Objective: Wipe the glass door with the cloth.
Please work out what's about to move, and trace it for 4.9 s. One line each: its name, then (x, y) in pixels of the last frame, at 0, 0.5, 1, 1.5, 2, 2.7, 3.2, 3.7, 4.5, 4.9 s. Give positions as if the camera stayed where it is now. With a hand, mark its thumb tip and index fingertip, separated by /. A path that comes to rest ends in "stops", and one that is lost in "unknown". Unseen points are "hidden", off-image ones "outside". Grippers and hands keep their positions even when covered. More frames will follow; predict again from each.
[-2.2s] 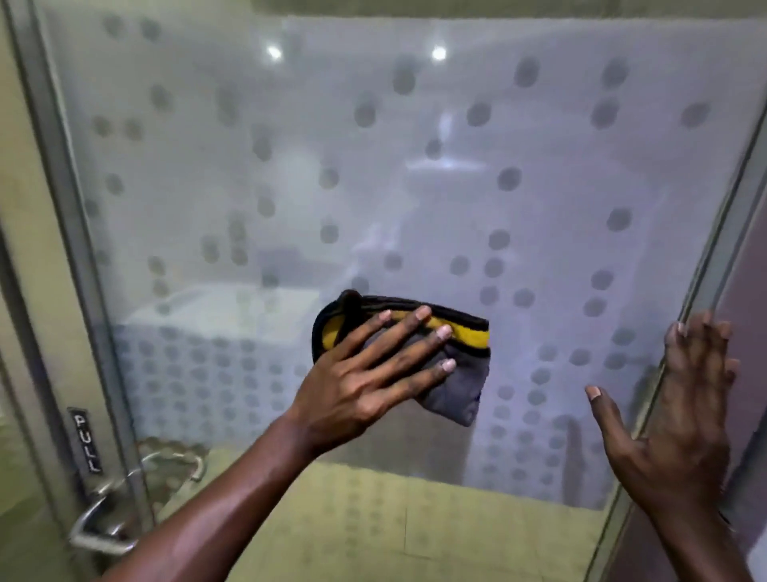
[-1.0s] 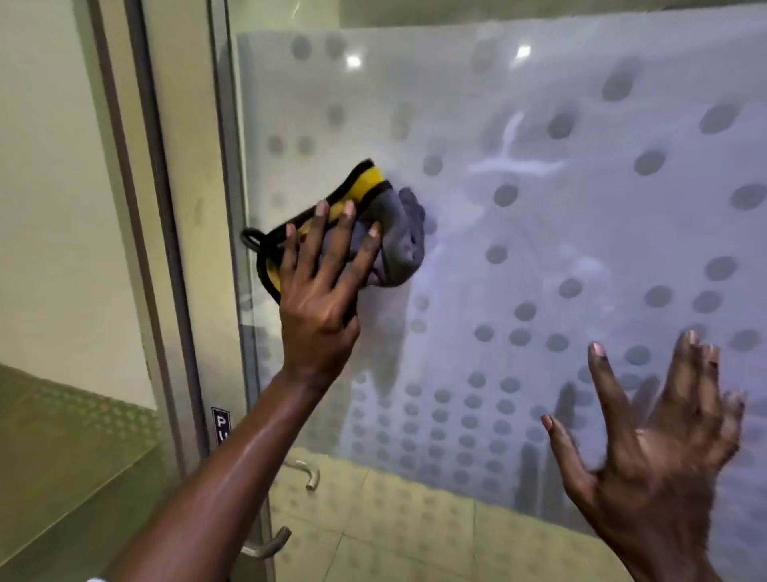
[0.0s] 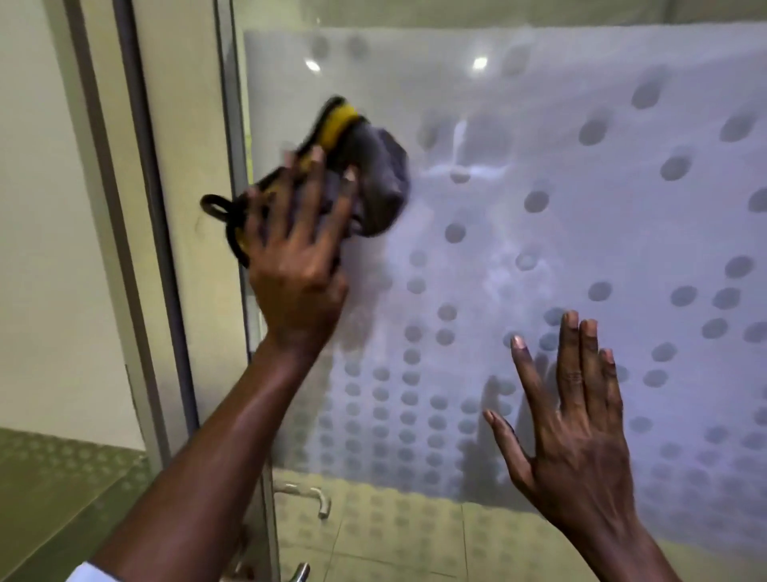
grey and yellow cloth: (318, 186) (407, 330) (500, 387) (602, 262) (697, 230) outside outside outside (592, 368) (492, 201)
left hand: (323, 221)/(338, 179) (385, 371)/(438, 314) (494, 410)/(536, 375) (585, 291)/(651, 246) (687, 257)/(753, 212) outside outside outside (581, 381)/(637, 353) (481, 230)/(521, 186)
right hand: (494, 403)/(527, 335) (552, 408)/(634, 351) (608, 422)/(705, 371) (668, 431)/outside (728, 437)/outside outside outside outside outside (658, 444)/(740, 375)

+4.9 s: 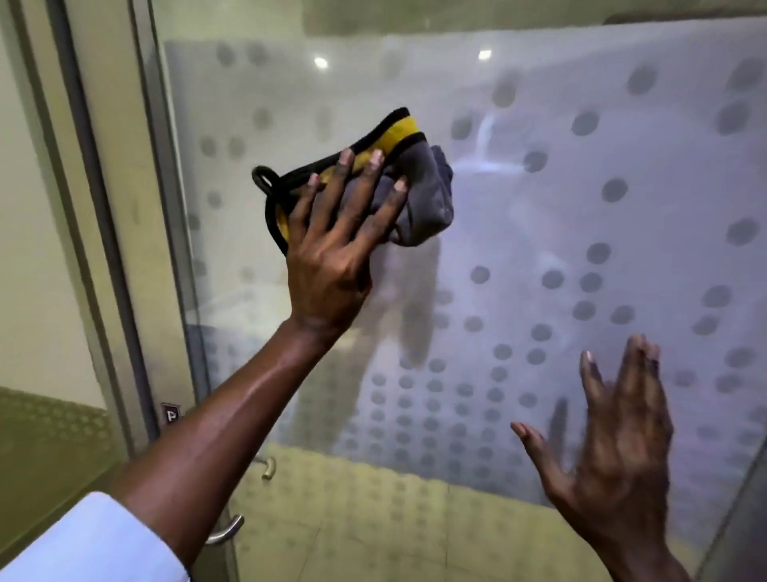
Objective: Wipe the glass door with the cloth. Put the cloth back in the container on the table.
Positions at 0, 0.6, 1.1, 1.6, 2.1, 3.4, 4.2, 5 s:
grey and yellow cloth: (362, 190) (273, 204) (279, 303) (416, 216) (487, 412) outside outside hidden
left hand: (355, 216)/(388, 177) (262, 238)/(295, 187) (274, 338)/(303, 286) (401, 248)/(449, 204) (490, 437)/(520, 399) outside outside unknown
right hand: (523, 414)/(596, 352) (504, 400)/(578, 352) (494, 402)/(572, 346) (520, 408)/(593, 354) (530, 446)/(599, 378) (261, 548)/(231, 537) outside unknown

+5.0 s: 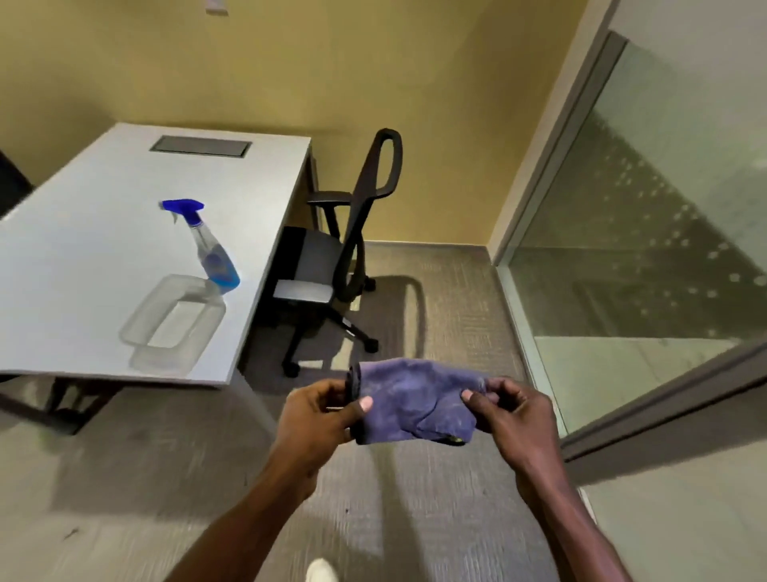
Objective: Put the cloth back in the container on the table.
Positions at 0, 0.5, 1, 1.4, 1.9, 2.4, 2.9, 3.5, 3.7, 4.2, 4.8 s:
grey and yellow cloth: (416, 402) (280, 357) (212, 297) (161, 304) (161, 318) (167, 325) stops
spray bottle with blue trigger: (210, 248) (210, 248) (210, 248) (210, 248) (210, 248) (210, 248) (210, 248) (198, 243) (176, 230) (172, 272) (176, 287)
left hand: (366, 402)/(364, 391) (227, 362)/(222, 348) (173, 291)/(164, 283) (123, 293)/(119, 285) (129, 311)/(125, 305) (142, 319)/(138, 313) (138, 325)/(123, 321) (138, 335)/(127, 338) stops
right hand: (466, 397)/(467, 394) (316, 342)/(318, 341) (245, 288)/(252, 288) (188, 296)/(192, 289) (175, 307)/(184, 297) (179, 313)/(186, 307) (190, 248)/(217, 233) (180, 227)/(203, 225) (153, 216)/(178, 209) (151, 256)/(176, 252) (157, 276)/(182, 266)

